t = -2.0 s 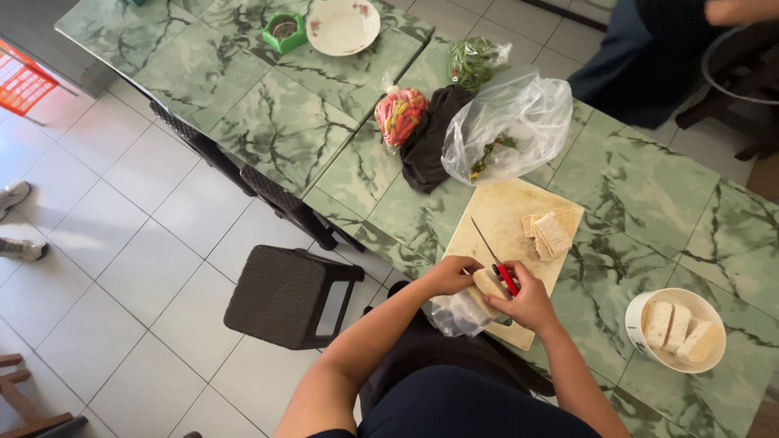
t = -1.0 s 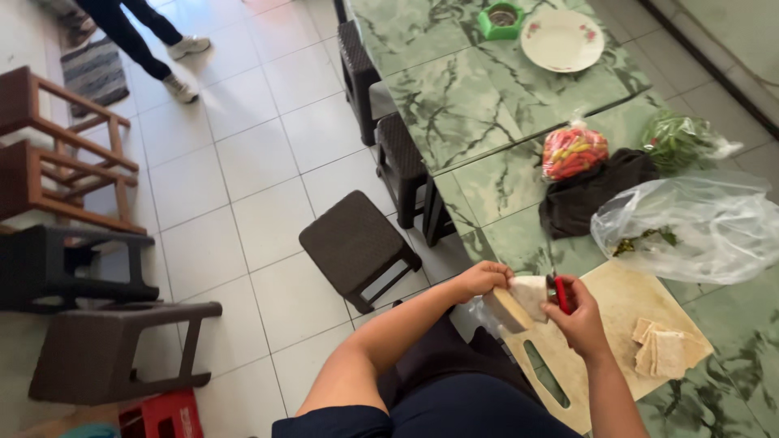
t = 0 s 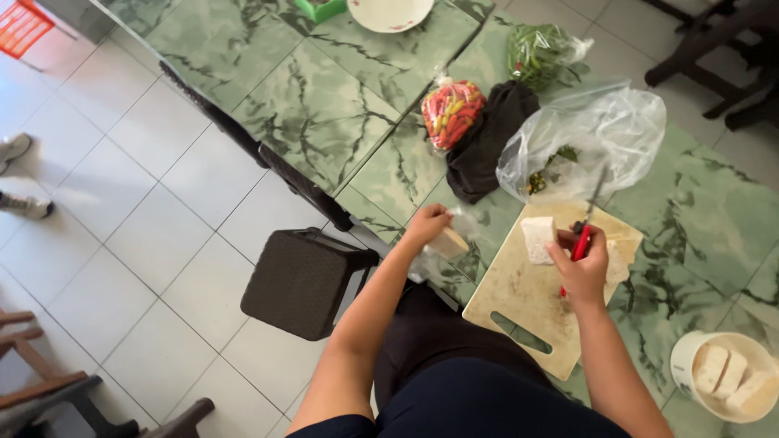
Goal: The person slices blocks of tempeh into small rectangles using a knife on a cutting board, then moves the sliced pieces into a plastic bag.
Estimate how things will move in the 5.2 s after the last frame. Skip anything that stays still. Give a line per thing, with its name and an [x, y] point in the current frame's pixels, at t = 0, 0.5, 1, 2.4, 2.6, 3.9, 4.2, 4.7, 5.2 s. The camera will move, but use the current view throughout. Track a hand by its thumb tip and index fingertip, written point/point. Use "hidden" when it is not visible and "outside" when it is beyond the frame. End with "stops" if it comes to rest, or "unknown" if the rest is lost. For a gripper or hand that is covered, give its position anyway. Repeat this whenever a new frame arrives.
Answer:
red-handled knife: [584, 229] [565, 250] [562, 278] [543, 290] [543, 290] [537, 277] [539, 280] [535, 288] [533, 287]
tempeh block: [538, 240] [539, 262] [521, 265] [532, 259] [532, 260] [528, 258] [530, 259] stops
left hand: [447, 215]/[447, 215] [522, 251]/[524, 232] [530, 266]/[534, 237] [536, 260]/[531, 244] stops
right hand: [551, 242]/[573, 227] [537, 266]/[563, 260] [553, 292]/[550, 294] [541, 318]/[550, 304] [541, 318]/[551, 303] [539, 303]/[547, 304] [540, 307]/[547, 307] [534, 315]/[542, 316] [530, 315]/[537, 316]

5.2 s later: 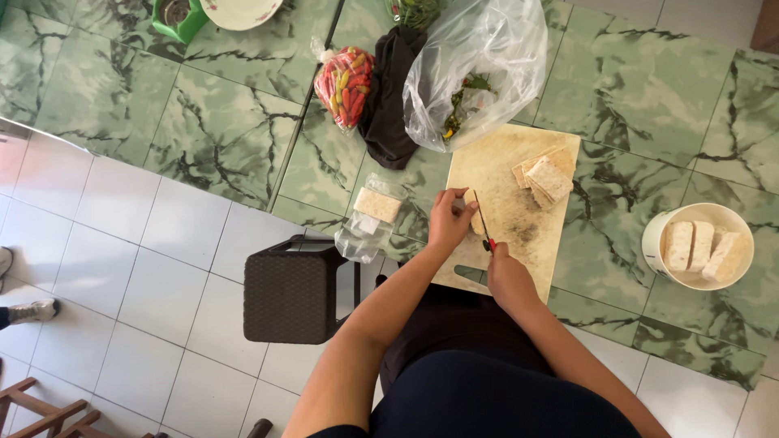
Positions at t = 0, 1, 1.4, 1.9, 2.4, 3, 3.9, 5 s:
red-handled knife: [486, 230] [484, 229] [483, 229] [483, 229] [499, 260] [513, 245] [488, 227] [487, 225]
right hand: [490, 258]/[498, 257] [489, 256]/[497, 253] [490, 256]/[497, 254] [492, 256]/[498, 251] [509, 290]/[517, 285] [518, 272]/[525, 269] [494, 255]/[503, 253] [493, 252]/[502, 246]

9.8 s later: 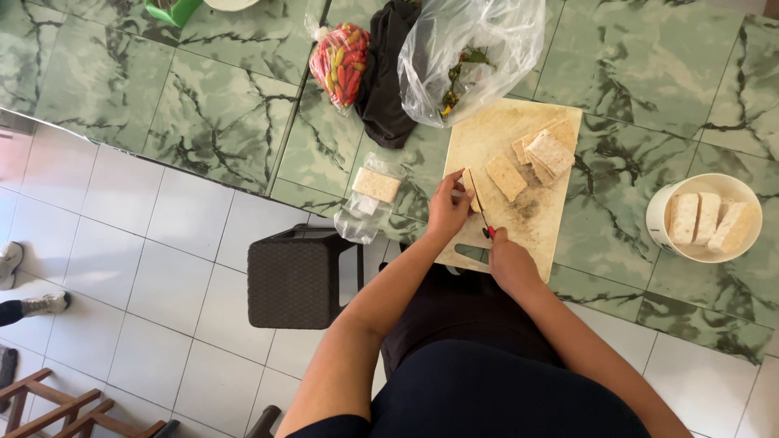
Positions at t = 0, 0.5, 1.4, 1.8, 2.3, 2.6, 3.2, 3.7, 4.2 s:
red-handled knife: [483, 217] [485, 220] [541, 243] [527, 233] [521, 225] [519, 225] [520, 223] [509, 222] [500, 223]
tempeh block: [470, 190] [471, 188] [475, 180] [477, 185] [475, 186] [474, 193] [472, 195] [467, 203] [465, 208]
left hand: [471, 192]/[464, 170] [472, 190]/[465, 169] [469, 197]/[476, 161] [451, 199]/[468, 188] [451, 203]/[463, 189] [447, 206]/[463, 197] [452, 205]/[460, 201] [445, 206]/[452, 205] [455, 221]/[470, 196]
right hand: [493, 247]/[501, 238] [495, 249]/[504, 244] [548, 274]/[546, 272] [536, 264]/[535, 257] [531, 254]/[534, 253] [529, 254]/[531, 252] [535, 250]/[545, 248] [537, 240]/[541, 234] [525, 239]/[531, 236]

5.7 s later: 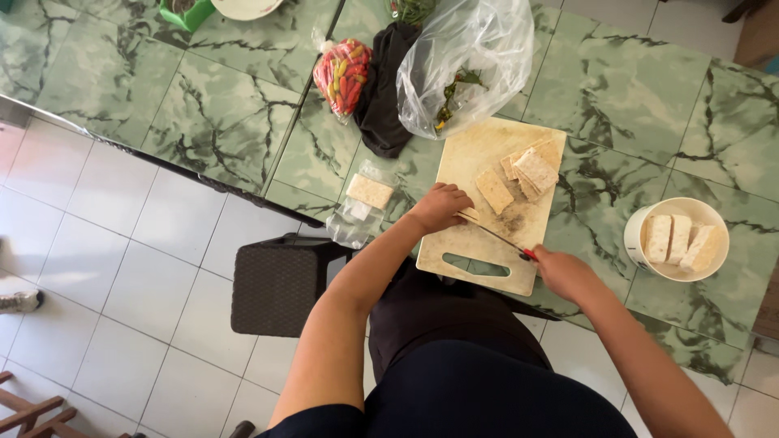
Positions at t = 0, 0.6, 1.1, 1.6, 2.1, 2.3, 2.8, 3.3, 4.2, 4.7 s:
red-handled knife: [508, 242] [522, 201] [500, 194] [523, 173] [523, 197] [498, 204] [466, 192] [455, 185] stops
tempeh block: [466, 215] [473, 204] [460, 209] [441, 207] [448, 210] [447, 209] [445, 214] [429, 201] stops
thin tempeh slice: hidden hidden [476, 205] [499, 188] [488, 184] stops
left hand: [464, 224]/[470, 209] [464, 183]/[484, 189] [463, 195]/[472, 192] [430, 194]/[445, 190] [441, 198]/[431, 186] [440, 199]/[433, 188] [445, 222]/[441, 207] [434, 212]/[426, 199] [438, 205]/[421, 182] [439, 199]/[427, 180]
right hand: [534, 263]/[540, 260] [504, 222]/[509, 220] [474, 220]/[487, 209] [502, 204]/[518, 191] [507, 219]/[514, 215] [483, 230]/[491, 223] [460, 224]/[464, 204] [447, 215]/[451, 199] stops

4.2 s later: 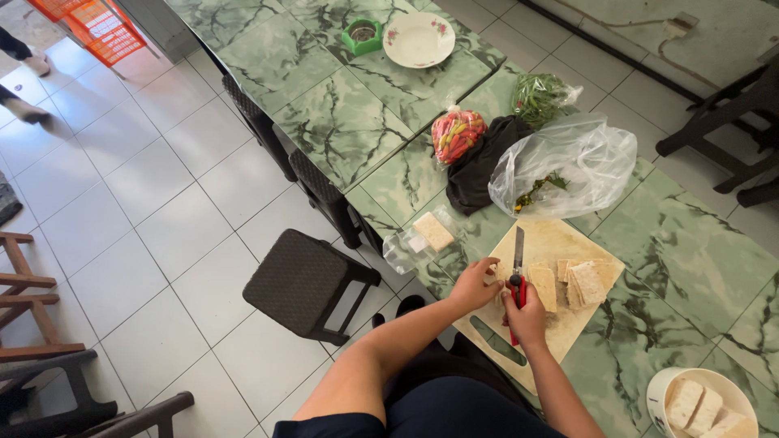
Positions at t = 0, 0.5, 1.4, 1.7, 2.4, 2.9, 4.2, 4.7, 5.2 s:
red-handled knife: [517, 275] [520, 276] [520, 304] [530, 298] [494, 297] [485, 292] stops
tempeh block: [494, 275] [497, 276] [502, 278] [497, 288] [475, 259] stops
left hand: [502, 283]/[495, 258] [503, 280]/[499, 259] [509, 282]/[502, 264] [501, 286]/[490, 263] [457, 237]/[477, 249] [447, 236]/[469, 245] [445, 236]/[470, 250] [443, 235]/[467, 246] [450, 235]/[473, 250]
right hand: [504, 292]/[509, 284] [507, 294]/[515, 285] [520, 331]/[522, 317] [518, 319]/[527, 310] [496, 321]/[499, 305] [492, 320]/[496, 302] stops

